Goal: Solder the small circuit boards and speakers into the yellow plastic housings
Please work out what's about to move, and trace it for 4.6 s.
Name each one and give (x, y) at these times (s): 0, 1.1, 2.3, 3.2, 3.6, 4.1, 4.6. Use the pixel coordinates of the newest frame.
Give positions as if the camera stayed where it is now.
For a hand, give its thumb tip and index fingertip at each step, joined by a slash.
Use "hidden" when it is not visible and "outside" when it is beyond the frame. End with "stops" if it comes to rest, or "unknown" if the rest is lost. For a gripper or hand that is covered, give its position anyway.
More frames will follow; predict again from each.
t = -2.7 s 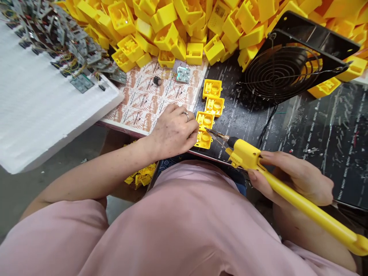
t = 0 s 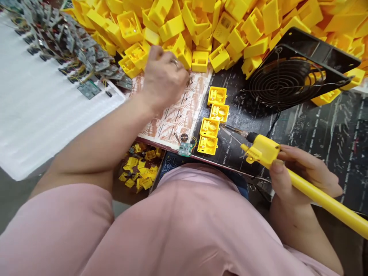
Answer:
yellow soldering iron: (282, 166) (266, 152) (270, 152) (287, 149) (281, 148) (278, 148) (284, 148)
small circuit board with wired speaker: (185, 150) (179, 120) (187, 150) stops
small circuit board with wired speaker: (188, 81) (195, 85) (195, 85) (195, 85) (195, 85) (192, 87) (195, 88)
left hand: (186, 78)/(185, 81) (199, 145)/(195, 148) (180, 113)/(175, 114) (165, 105)/(166, 102) (166, 113)/(169, 113) (168, 102)/(169, 102) (180, 117)/(183, 117)
right hand: (266, 159)/(288, 146) (232, 158)/(235, 147) (248, 152)/(278, 125) (279, 140)/(287, 121) (266, 142)/(284, 125) (266, 141)/(280, 125) (269, 145)/(287, 125)

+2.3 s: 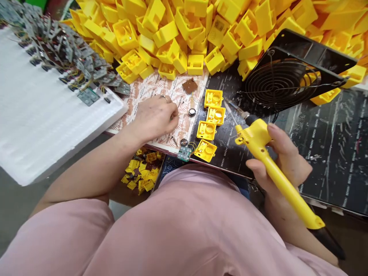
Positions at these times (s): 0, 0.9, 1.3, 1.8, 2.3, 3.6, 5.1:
yellow soldering iron: (265, 156) (281, 152) (275, 151) (273, 152) (278, 152) (275, 164) hidden
small circuit board with wired speaker: (190, 86) (190, 86) (190, 86) (185, 93) (188, 94) (190, 96) (191, 96)
left hand: (176, 117)/(172, 117) (162, 110)/(163, 106) (163, 118)/(166, 117) (164, 107)/(165, 107) (176, 121)/(180, 121) (195, 130)/(195, 135) (199, 127)/(193, 133)
right hand: (244, 156)/(271, 129) (273, 143)/(280, 125) (261, 145)/(277, 129) (261, 144)/(274, 128) (264, 149)/(280, 129) (256, 160)/(270, 143) unknown

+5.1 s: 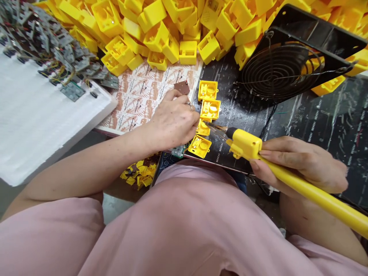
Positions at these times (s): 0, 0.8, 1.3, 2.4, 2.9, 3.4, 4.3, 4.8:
yellow soldering iron: hidden (265, 156) (261, 157) (240, 161) (265, 156) (261, 138) (226, 102) (232, 105)
yellow plastic housing: (200, 146) (200, 146) (200, 146) (200, 146) (200, 146) (200, 146) (144, 138) (145, 139)
yellow plastic housing: (203, 127) (203, 127) (203, 127) (203, 127) (203, 127) (192, 122) (157, 118) (166, 120)
yellow plastic housing: (210, 110) (210, 110) (210, 110) (210, 110) (210, 110) (210, 110) (211, 116) (212, 118)
left hand: (193, 122)/(187, 128) (183, 123)/(182, 125) (185, 115)/(187, 116) (187, 113)/(185, 121) (184, 113)/(184, 122) (192, 127)/(194, 112) (136, 119)/(153, 121) (175, 91)/(169, 92)

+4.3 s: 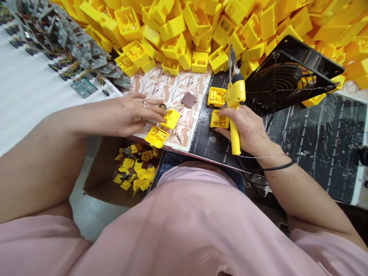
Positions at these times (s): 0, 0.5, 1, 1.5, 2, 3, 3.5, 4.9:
yellow soldering iron: (234, 107) (240, 110) (239, 130) (274, 147) (283, 171) (254, 173) (272, 169) (262, 166)
yellow plastic housing: (219, 119) (220, 121) (216, 136) (209, 132) stops
left hand: (152, 118)/(165, 121) (184, 95)/(178, 95) (193, 116)/(182, 118) (200, 125)/(195, 129) (197, 130)/(195, 134) (197, 131)/(194, 134) (197, 131)/(194, 133) (204, 121)/(197, 128)
right hand: (216, 127)/(217, 115) (221, 131)/(221, 118) (215, 147)/(219, 133) (245, 165)/(254, 142) (266, 165)/(283, 139) (238, 173)/(244, 174) (252, 163)/(258, 153) (246, 162)/(250, 164)

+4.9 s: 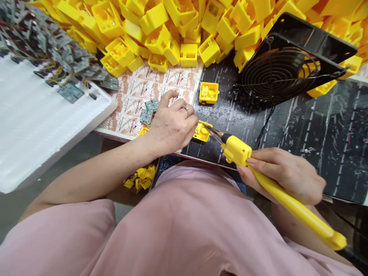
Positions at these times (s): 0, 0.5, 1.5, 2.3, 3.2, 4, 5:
yellow soldering iron: (255, 169) (266, 169) hidden (275, 160) (212, 83) (215, 115) (237, 127)
yellow plastic housing: (202, 131) (202, 131) (176, 109) hidden hidden hidden hidden
yellow plastic housing: (208, 93) (208, 93) (208, 93) (208, 93) (205, 95) (205, 119) (212, 133)
yellow plastic housing: hidden hidden hidden hidden (191, 125) (208, 138) (208, 151)
yellow plastic housing: hidden hidden hidden hidden (162, 109) (168, 114) (202, 116)
yellow plastic housing: hidden hidden hidden hidden (175, 92) (175, 92) (183, 97)
left hand: (194, 121)/(189, 128) (194, 122)/(189, 128) (182, 125)/(186, 104) (136, 62)/(116, 43) (190, 134)/(187, 122) (172, 123)/(169, 103) (187, 105)/(188, 92)

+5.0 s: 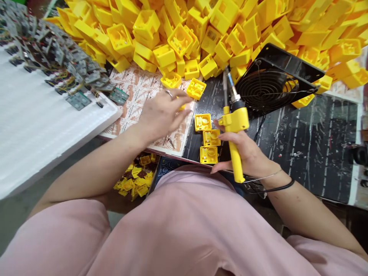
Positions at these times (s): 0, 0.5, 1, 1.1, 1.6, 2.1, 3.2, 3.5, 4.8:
yellow soldering iron: (235, 132) (245, 121) (255, 129) (254, 130) (242, 138) (244, 135) (239, 136) (238, 134) (277, 165)
yellow plastic housing: (185, 105) (198, 105) stops
yellow plastic housing: (196, 89) (196, 89) (203, 84) (204, 87) (206, 91) stops
yellow plastic housing: (171, 80) (171, 80) (171, 80) (173, 83) (181, 93) (192, 85) stops
bunch of circuit boards with wired speakers: hidden hidden hidden hidden hidden hidden (31, 32) (54, 31) (148, 93)
left hand: (189, 112)/(190, 100) (192, 105)/(194, 101) (198, 84)/(201, 79) (202, 82)/(201, 86) (174, 95)/(175, 88) (138, 97)/(138, 82) (17, 17)/(15, 8) (110, 11)/(90, 2) (177, 131)/(168, 129)
right hand: (210, 168)/(213, 137) (220, 141)/(224, 127) (228, 145)/(231, 134) (229, 147)/(232, 135) (214, 168)/(223, 141) (216, 159)/(226, 141) (220, 149)/(220, 140) (219, 148)/(219, 139) (258, 179)/(297, 148)

